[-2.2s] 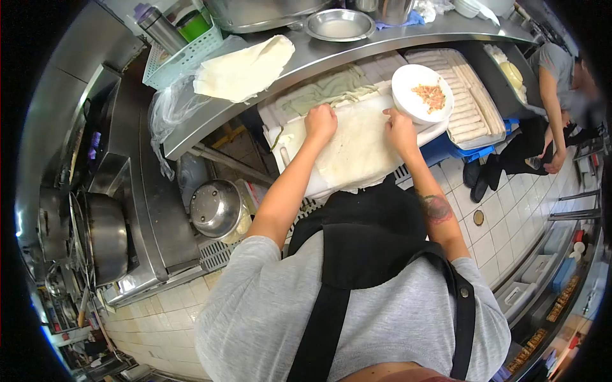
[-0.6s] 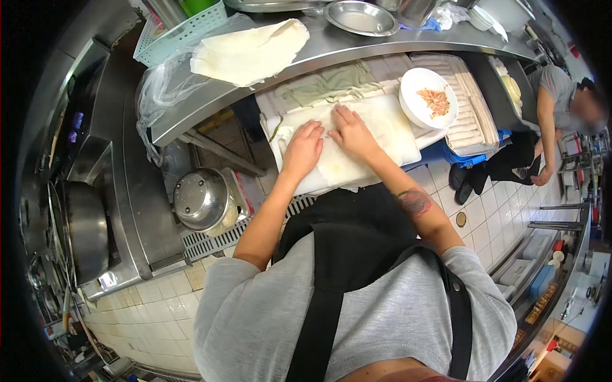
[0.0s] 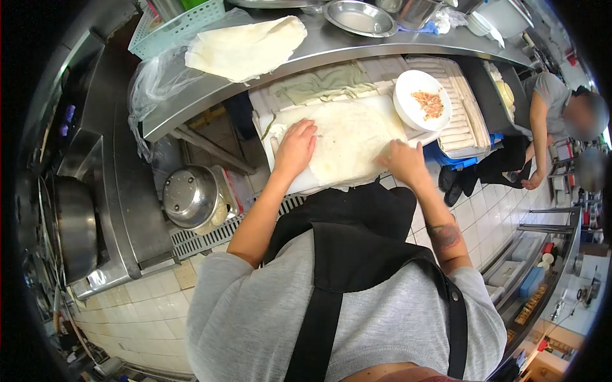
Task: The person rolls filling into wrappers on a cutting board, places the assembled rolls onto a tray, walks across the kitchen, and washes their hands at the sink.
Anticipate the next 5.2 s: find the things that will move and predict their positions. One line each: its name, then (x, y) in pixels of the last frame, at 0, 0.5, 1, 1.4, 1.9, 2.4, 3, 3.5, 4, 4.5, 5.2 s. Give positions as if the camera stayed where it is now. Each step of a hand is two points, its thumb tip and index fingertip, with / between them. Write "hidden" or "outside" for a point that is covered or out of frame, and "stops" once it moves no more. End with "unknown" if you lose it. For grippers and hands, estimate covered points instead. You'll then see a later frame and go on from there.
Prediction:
pink minced filling: (429, 104) (429, 104) (429, 104) (429, 104) (429, 104) (429, 104) (423, 102) (426, 120) (427, 126) (424, 129) (422, 115)
left hand: (313, 139)/(315, 128) (304, 170)/(303, 158) (305, 172)/(304, 159) (294, 161)/(293, 151) (292, 160)/(293, 151) (295, 162)/(297, 154) (415, 126)/(412, 115) (403, 117)/(401, 107) (405, 120)/(404, 106) (401, 92)/(399, 93) (420, 79)/(417, 78)
right hand: (379, 159)/(395, 146) (348, 36)/(354, 25) (318, 153)/(310, 122) (319, 188)/(305, 163) (308, 172)/(303, 145) (364, 154)/(390, 130) (429, 119)/(425, 100) (423, 127)/(425, 119) (419, 123)/(419, 120) stops

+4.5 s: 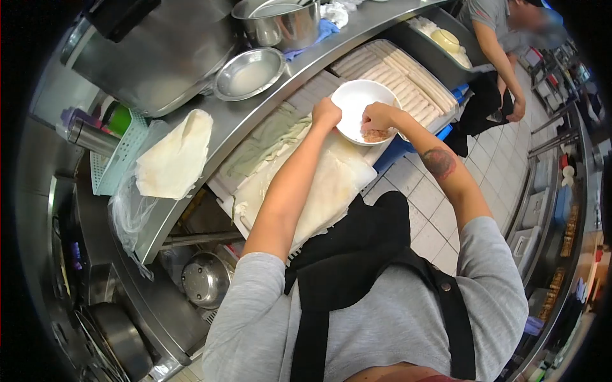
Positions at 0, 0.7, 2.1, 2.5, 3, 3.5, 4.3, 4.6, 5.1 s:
white bowl: (365, 113) (370, 107) (372, 108) (370, 104) (353, 100) stops
pink minced filling: (375, 135) (364, 125) hidden hidden (320, 175) (302, 210) (312, 209) (316, 208) (318, 204)
left hand: (334, 111)/(335, 112) (341, 91)/(339, 91) (349, 83)/(350, 83) (345, 81)/(343, 81) (330, 89)/(321, 92) (291, 187)/(292, 179) (311, 216)/(306, 207) (311, 216)/(307, 207) (316, 214)/(310, 207)
right hand: (363, 129)/(367, 126) (362, 131)/(361, 128) (365, 94)/(370, 92) (351, 128)/(354, 130) (307, 167)/(309, 173) (314, 213)/(305, 206) (318, 210)/(309, 201) (312, 191)/(302, 179) (317, 172)/(311, 166)

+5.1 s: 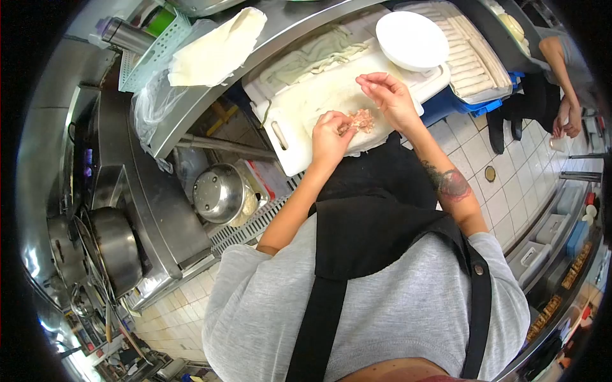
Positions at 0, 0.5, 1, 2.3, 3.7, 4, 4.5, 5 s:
left hand: (355, 131)/(350, 122) (354, 137)/(346, 113) (357, 129)/(355, 117) (337, 136)/(337, 128) (355, 131)/(356, 121) (345, 132)/(344, 120) (337, 136)/(336, 127) (314, 143)/(312, 136)
right hand: (367, 87)/(362, 80) (354, 96)/(345, 90) (368, 121)/(365, 116) (387, 119)/(379, 108) (368, 132)/(366, 118) (377, 127)/(373, 116) (384, 119)/(381, 113) (347, 143)/(347, 128)

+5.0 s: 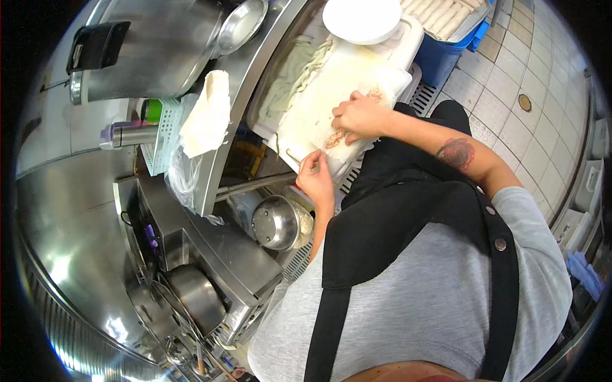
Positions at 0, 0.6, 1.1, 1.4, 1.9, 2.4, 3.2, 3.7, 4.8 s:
thin pale spring roll wrapper: (340, 101) (340, 101) (340, 101) (340, 101) (340, 101) (340, 101) (346, 115) (346, 106) (345, 102)
pink minced filling: (348, 127) (346, 126) (354, 118) (353, 119) (358, 115) (357, 117) (352, 119) hidden hidden
left hand: (323, 155)/(319, 149) (331, 150)/(323, 143) (336, 146)/(329, 139) (345, 142)/(328, 129) (349, 132)/(345, 122) (337, 144)/(332, 136) (366, 160)/(356, 143) (325, 118)/(325, 110) (317, 94)/(323, 84)
right hand: (353, 142)/(346, 128) (364, 115)/(364, 108) (382, 102)/(367, 91) (380, 108)/(363, 96) (380, 103)/(374, 96) (385, 100)/(371, 91) (388, 125)/(378, 121) (359, 88)/(347, 86) (337, 140)/(324, 135)

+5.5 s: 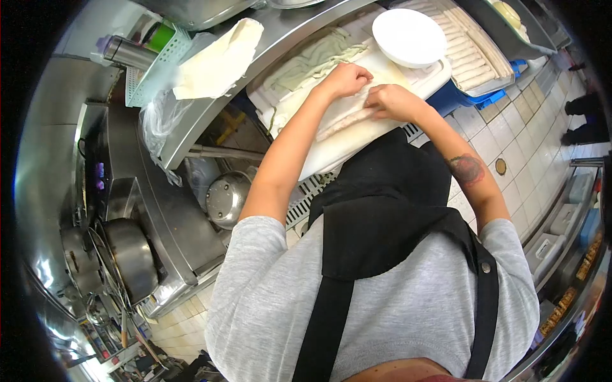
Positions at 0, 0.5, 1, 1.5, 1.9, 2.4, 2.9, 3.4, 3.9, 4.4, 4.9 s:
left hand: (364, 80)/(370, 76) (355, 127)/(348, 118) (345, 135)/(341, 127) (345, 135)/(343, 125) (342, 136)/(342, 126) (367, 128)/(365, 118) (381, 116)/(373, 112) (331, 142)/(328, 141) (327, 151)/(316, 134) (359, 128)/(355, 120) (342, 139)/(339, 130)
right hand: (377, 117)/(371, 108) (359, 127)/(360, 119) (384, 118)/(379, 108) (351, 130)/(353, 123) (390, 116)/(386, 108) (382, 117)/(383, 110) (384, 117)/(380, 107) (388, 115)/(385, 104) (393, 115)/(386, 101) (362, 130)/(360, 117) (389, 119)/(387, 111)

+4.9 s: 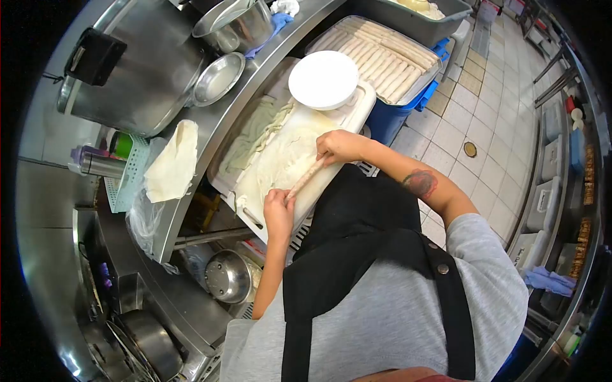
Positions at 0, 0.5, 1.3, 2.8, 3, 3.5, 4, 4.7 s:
left hand: (293, 199)/(289, 193) (295, 198)/(289, 193) (314, 176)/(309, 171) (309, 178)/(304, 177) (297, 192)/(294, 191) (289, 200)/(282, 191) (279, 195)/(277, 192) (297, 188)/(291, 178)
right hand: (328, 166)/(324, 159) (322, 170)/(317, 165) (322, 167)/(319, 160) (326, 161)/(321, 157) (329, 158)/(323, 154) (333, 161)/(321, 154) (323, 148)/(322, 145) (311, 172)/(301, 167)

